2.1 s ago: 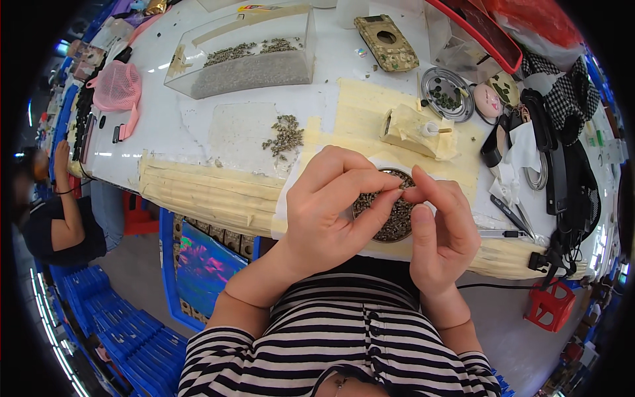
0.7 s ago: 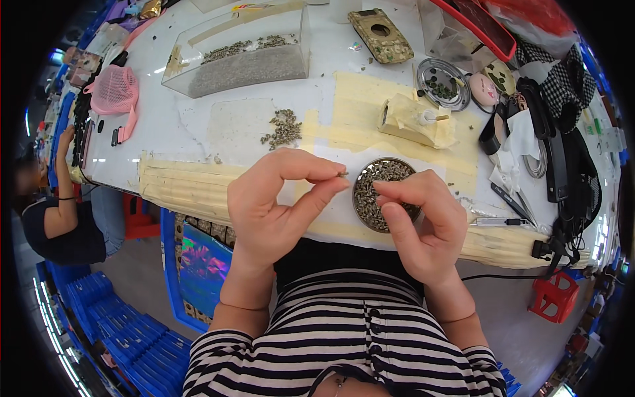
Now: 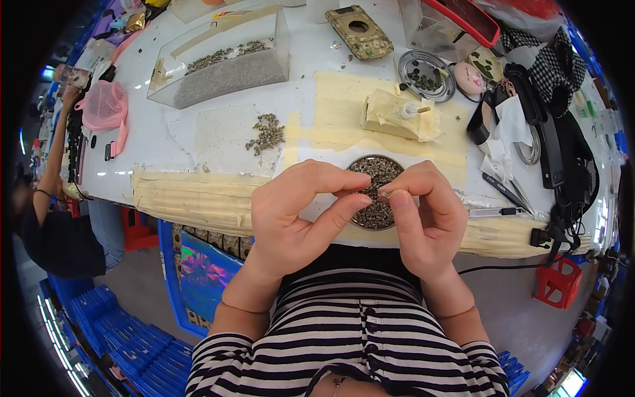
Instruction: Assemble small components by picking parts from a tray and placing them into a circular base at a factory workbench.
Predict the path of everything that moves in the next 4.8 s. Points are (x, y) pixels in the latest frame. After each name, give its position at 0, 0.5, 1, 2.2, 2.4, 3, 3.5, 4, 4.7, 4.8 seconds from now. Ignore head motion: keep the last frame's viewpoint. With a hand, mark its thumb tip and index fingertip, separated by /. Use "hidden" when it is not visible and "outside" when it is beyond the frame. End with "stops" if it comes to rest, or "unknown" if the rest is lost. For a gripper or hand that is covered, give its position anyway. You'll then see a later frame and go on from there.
small metal component: (368, 190) (370, 196) (369, 193) (366, 187) (372, 189) (378, 195) (373, 191) (365, 182) stops
left hand: (365, 203)/(361, 178) (355, 207)/(359, 193) (351, 195)/(362, 185) (355, 200)/(363, 182) (361, 200)/(368, 180) (366, 203)/(374, 185) (361, 195)/(367, 179) (359, 192)/(355, 178) (361, 189)/(358, 171) (359, 188)/(356, 170)
right hand: (384, 194)/(388, 195) (371, 198)/(378, 186) (372, 197)/(377, 181) (371, 200)/(377, 186) (377, 197)/(384, 187) (380, 197)/(388, 196) (379, 196)/(383, 192) (376, 201)/(375, 182) (374, 201)/(373, 173) (374, 200)/(372, 170)

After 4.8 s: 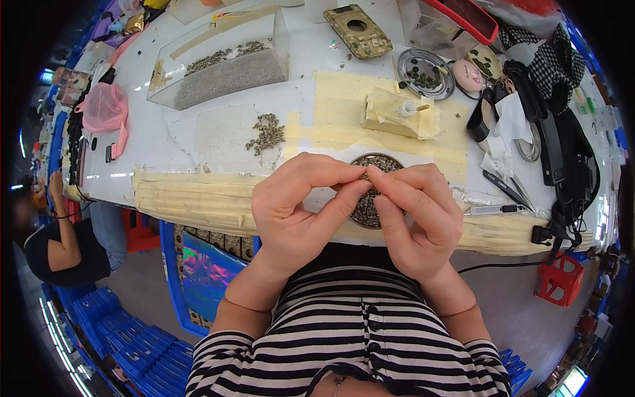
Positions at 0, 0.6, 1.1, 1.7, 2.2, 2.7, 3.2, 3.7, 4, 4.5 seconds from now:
small metal component: (365, 176) (361, 177) (372, 181) (373, 183) (379, 185) (386, 187) (381, 180) (385, 179) (378, 173) (378, 175)
phone in red case: (462, 16) (462, 16) outside outside outside stops
right hand: (375, 199)/(372, 169) (473, 174)/(477, 132) (408, 1)/outside outside (472, 57)/(475, 31) (392, 195)/(395, 181) (390, 185)/(388, 173) (398, 185)/(394, 170) (393, 186)/(389, 169) (390, 195)/(386, 177)

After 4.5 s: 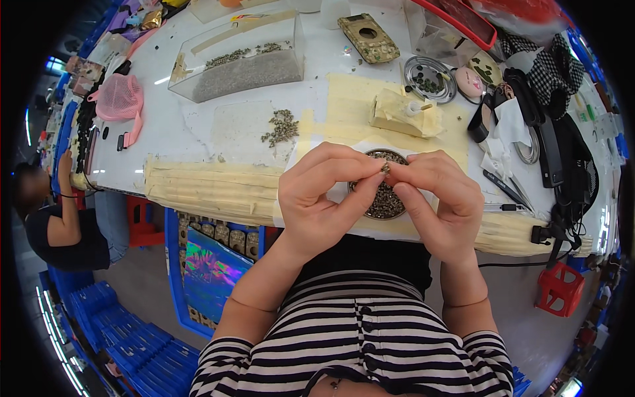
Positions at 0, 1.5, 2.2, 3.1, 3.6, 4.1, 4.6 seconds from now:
right hand: (395, 187)/(392, 169) (415, 172)/(416, 154) (402, 185)/(397, 176) (395, 187)/(393, 168) (398, 190)/(397, 170) (389, 191)/(387, 177) (395, 186)/(393, 172)

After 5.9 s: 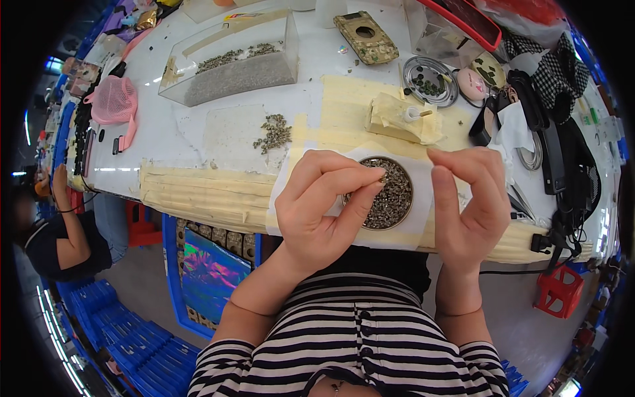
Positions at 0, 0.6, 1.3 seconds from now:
small metal component: (383, 179) (383, 166) (386, 170)
tiny metal insert: (429, 151) (440, 108) (425, 105)
right hand: (430, 167)/(434, 155) (444, 116)/(450, 115) (429, 111)/(442, 106)

